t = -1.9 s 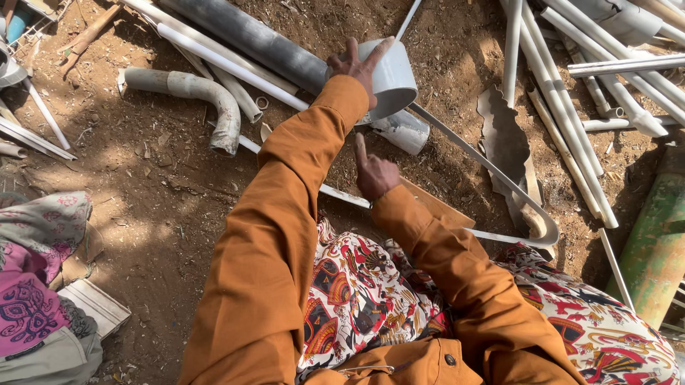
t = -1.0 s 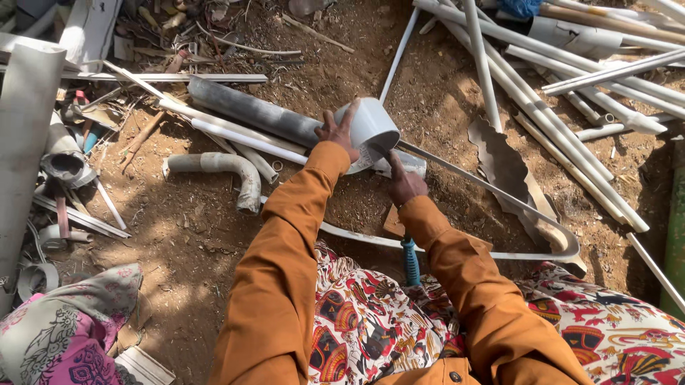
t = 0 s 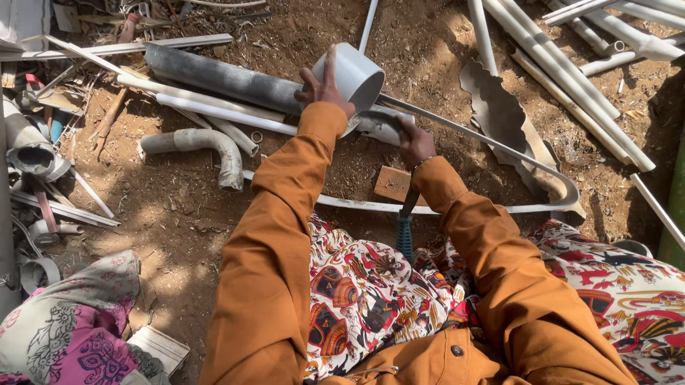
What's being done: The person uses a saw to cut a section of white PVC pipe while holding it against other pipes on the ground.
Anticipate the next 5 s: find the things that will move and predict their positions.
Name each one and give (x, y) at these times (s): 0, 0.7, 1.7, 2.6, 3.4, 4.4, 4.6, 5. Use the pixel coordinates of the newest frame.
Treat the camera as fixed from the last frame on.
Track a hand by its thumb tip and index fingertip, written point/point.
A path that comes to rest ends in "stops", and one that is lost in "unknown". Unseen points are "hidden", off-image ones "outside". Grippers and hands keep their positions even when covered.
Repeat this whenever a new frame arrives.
short wide white PVC pipe section: (351, 81) (353, 84) (340, 91) (338, 91) (343, 95) (355, 94) stops
hand saw with teal handle: (413, 187) (413, 190) (386, 182) (335, 140) (379, 179) (352, 143) hidden hidden
left hand: (345, 112)/(332, 48) (346, 115)/(336, 52) (329, 121)/(313, 59) (318, 128)/(311, 60) (331, 126)/(327, 64) (340, 125)/(345, 63) stops
right hand: (402, 130)/(399, 114) (401, 142)/(396, 128) (365, 135)/(359, 113) (354, 156)/(338, 138) (358, 143)/(353, 118) (364, 161)/(351, 133) (363, 164)/(352, 136) (361, 161)/(352, 129)

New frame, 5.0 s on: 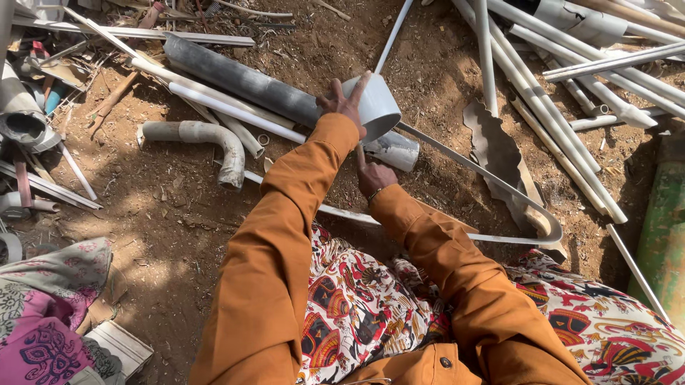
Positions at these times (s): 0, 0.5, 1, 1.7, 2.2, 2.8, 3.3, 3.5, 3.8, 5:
short wide white PVC pipe section: (371, 106) (372, 103) (371, 99) (369, 101) (369, 100) (367, 93) stops
hand saw with teal handle: hidden hidden (351, 168) (380, 211) (388, 195) (390, 203) (405, 204) (396, 206) (396, 207) hidden
left hand: (354, 133)/(369, 76) (357, 132)/(369, 72) (354, 128)/(369, 70) (354, 129)/(367, 70) (354, 129)/(366, 71) (354, 123)/(358, 63) (354, 121)/(352, 59) (355, 119)/(357, 61) (356, 119)/(354, 65) (358, 123)/(363, 62)
right hand: (366, 173)/(361, 141) (371, 175)/(362, 142) (363, 193)/(353, 163) (368, 181)/(361, 156) (382, 165)/(379, 134) (382, 154)/(379, 141) (403, 151)/(400, 140) (393, 157)/(385, 144) (392, 161)/(386, 148) (371, 167)/(367, 144)

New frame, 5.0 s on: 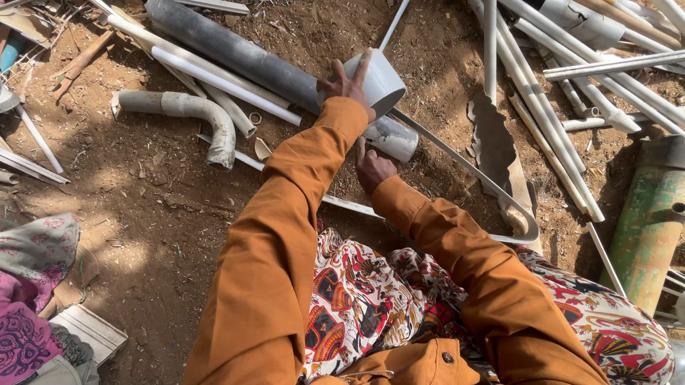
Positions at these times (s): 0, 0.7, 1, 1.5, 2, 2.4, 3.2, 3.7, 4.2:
right hand: (367, 161)/(364, 137) (362, 168)/(359, 146) (359, 167)/(359, 146) (353, 176)/(354, 152) (355, 176)/(361, 166) (368, 158)/(370, 135) (360, 158)/(360, 140) (347, 159)/(357, 169) (360, 152)/(360, 136)

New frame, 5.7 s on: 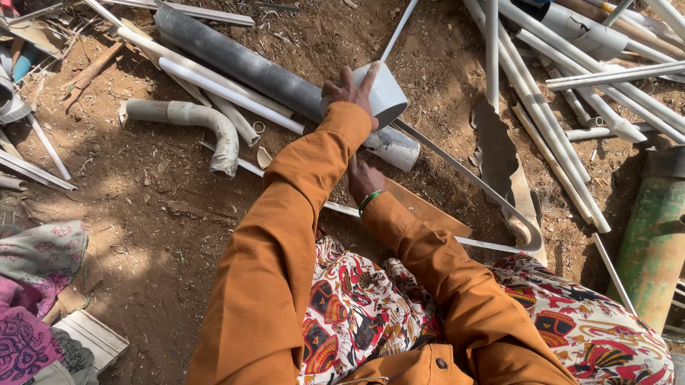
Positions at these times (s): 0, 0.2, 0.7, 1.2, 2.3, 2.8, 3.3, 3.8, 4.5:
hand saw with teal handle: hidden (380, 209) hidden hidden hidden (375, 211) (385, 201) (382, 211) (401, 200)
right hand: (357, 174)/(353, 154) (361, 168)/(357, 150) (362, 166)/(362, 147) (359, 166)/(356, 161) (362, 168)/(359, 147) (359, 173)/(355, 150) (369, 156)/(371, 138) (370, 171)/(364, 148) (385, 152)/(381, 136)

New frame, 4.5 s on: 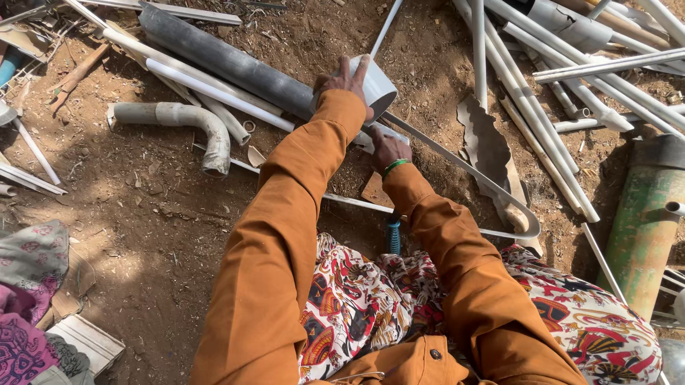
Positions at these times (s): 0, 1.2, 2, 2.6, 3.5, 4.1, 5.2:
hand saw with teal handle: (394, 192) (379, 202) (394, 205) (394, 206) (387, 208) (395, 205) (385, 212)
left hand: (361, 115)/(362, 56) (368, 105)/(367, 57) (385, 107)/(372, 58) (391, 109)/(370, 58) (390, 106)/(371, 58) (394, 106)/(373, 56) (397, 102)/(370, 58)
right hand: (376, 145)/(372, 129) (360, 149)/(363, 139) (371, 147)/(361, 128) (366, 149)/(361, 127) (360, 151)/(358, 133) (373, 133)/(376, 132) (358, 154)/(358, 139)

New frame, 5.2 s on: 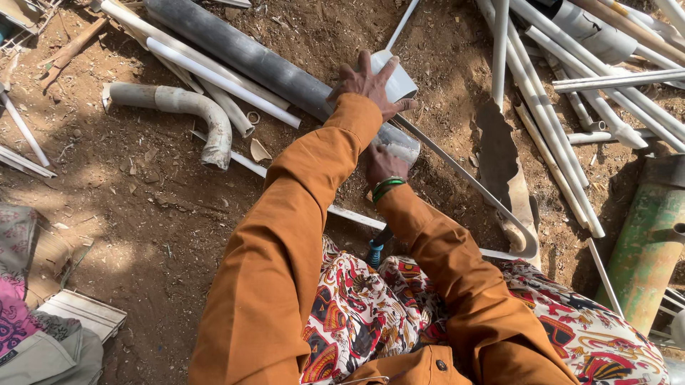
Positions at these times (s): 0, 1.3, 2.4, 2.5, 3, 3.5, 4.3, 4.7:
hand saw with teal handle: (391, 216) (378, 214) (387, 209) (380, 214) (387, 209) (383, 212) (382, 201) (376, 207)
left hand: (415, 107)/(391, 58) (414, 103)/(389, 57) (412, 104)/(392, 57) (411, 105)/(392, 57) (412, 105)/(392, 56) (411, 107)/(390, 58) (402, 113)/(392, 67) (392, 118)/(395, 67)
right hand: (368, 154)/(369, 139) (360, 163)/(362, 141) (369, 154)/(376, 132) (360, 161)/(365, 137) (368, 152)/(378, 129) (372, 153)/(374, 131) (367, 148)/(365, 121) (358, 152)/(357, 132)

